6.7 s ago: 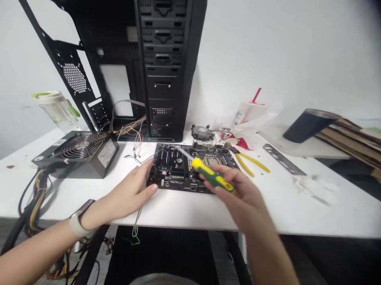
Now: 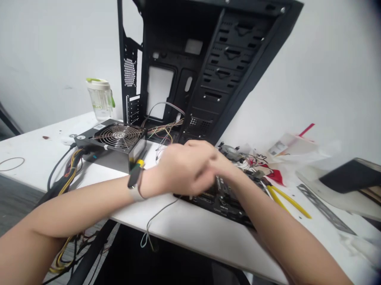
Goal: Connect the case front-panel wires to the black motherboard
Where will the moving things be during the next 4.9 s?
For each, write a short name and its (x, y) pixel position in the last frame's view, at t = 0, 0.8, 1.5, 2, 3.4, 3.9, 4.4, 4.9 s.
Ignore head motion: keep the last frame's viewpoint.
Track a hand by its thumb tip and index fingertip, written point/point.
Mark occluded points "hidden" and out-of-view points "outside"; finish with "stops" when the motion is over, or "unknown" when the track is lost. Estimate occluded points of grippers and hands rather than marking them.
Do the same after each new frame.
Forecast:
green and white front-panel wire: (154, 218) (236, 206) (238, 208) (236, 208) (262, 215) (273, 202) (262, 170) (251, 176)
left hand: (213, 171)/(212, 167) (198, 157)/(204, 158) (196, 161)/(195, 159) (194, 163)/(196, 164) (193, 177)/(190, 181) (184, 172)/(181, 175) (193, 180)/(186, 177) (193, 179)/(186, 179)
right hand: (187, 161)/(181, 158) (226, 167)/(220, 164) (229, 170)/(220, 168) (230, 172)/(220, 172) (222, 156)/(212, 159) (254, 161)/(243, 160) (263, 174)/(255, 176) (254, 186)/(257, 196)

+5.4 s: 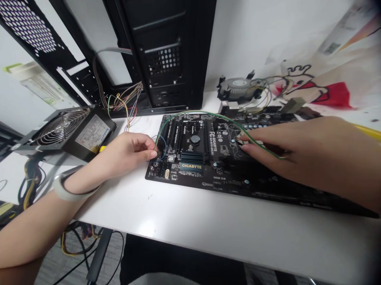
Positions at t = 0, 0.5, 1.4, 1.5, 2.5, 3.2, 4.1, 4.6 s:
green and white front-panel wire: (241, 127) (239, 124) (237, 140) (238, 140) (240, 164) (239, 173) (236, 170) (235, 167)
right hand: (250, 142)/(265, 153) (252, 143)/(266, 153) (254, 149)/(264, 157) (255, 149)/(264, 156) (252, 151)/(263, 157) (249, 152)/(261, 157) (245, 154)/(257, 159) (248, 154)/(256, 159)

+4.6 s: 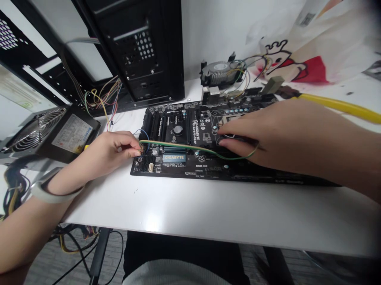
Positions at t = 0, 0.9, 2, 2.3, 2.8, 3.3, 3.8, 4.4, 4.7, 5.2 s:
green and white front-panel wire: (215, 154) (214, 146) hidden hidden hidden (248, 197) (243, 215) (245, 256) (212, 255) (212, 280)
blue and white front-panel wire: (142, 131) (142, 131) (142, 131) (142, 131) (142, 131) (150, 133) (136, 127) (152, 132) hidden hidden
left hand: (140, 150)/(137, 157) (140, 150)/(134, 155) (116, 145)/(119, 151) (110, 170)/(112, 175) (147, 169)/(143, 175) (144, 160)/(135, 141) (150, 174)/(145, 166) (128, 139)/(147, 135) (148, 160)/(135, 165) (145, 155)/(138, 159)

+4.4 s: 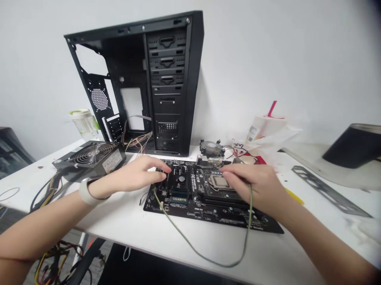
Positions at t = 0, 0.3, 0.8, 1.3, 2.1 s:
green and white front-panel wire: (217, 264) (198, 270) (196, 276) (187, 270) (175, 281)
left hand: (163, 173)/(169, 173) (162, 191)/(152, 192) (160, 186)/(155, 188) (159, 186)/(168, 185) (179, 155)/(175, 153)
right hand: (225, 169)/(222, 177) (216, 181)/(216, 184) (215, 185)/(213, 188) (214, 186)/(213, 188) (211, 198)/(194, 190)

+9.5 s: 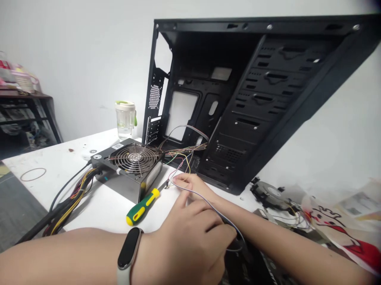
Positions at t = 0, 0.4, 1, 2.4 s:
blue and white front-panel wire: (211, 206) (212, 204) (212, 201) (199, 192)
bundle of multicolored case wires: (183, 158) (184, 156) (200, 166) (194, 162)
left hand: (224, 244)/(231, 238) (227, 248)/(228, 239) (211, 204)/(201, 185) (191, 180)/(184, 172)
right hand: (169, 180)/(170, 185) (170, 169)/(171, 177) (211, 198)/(211, 204) (202, 194)/(208, 204)

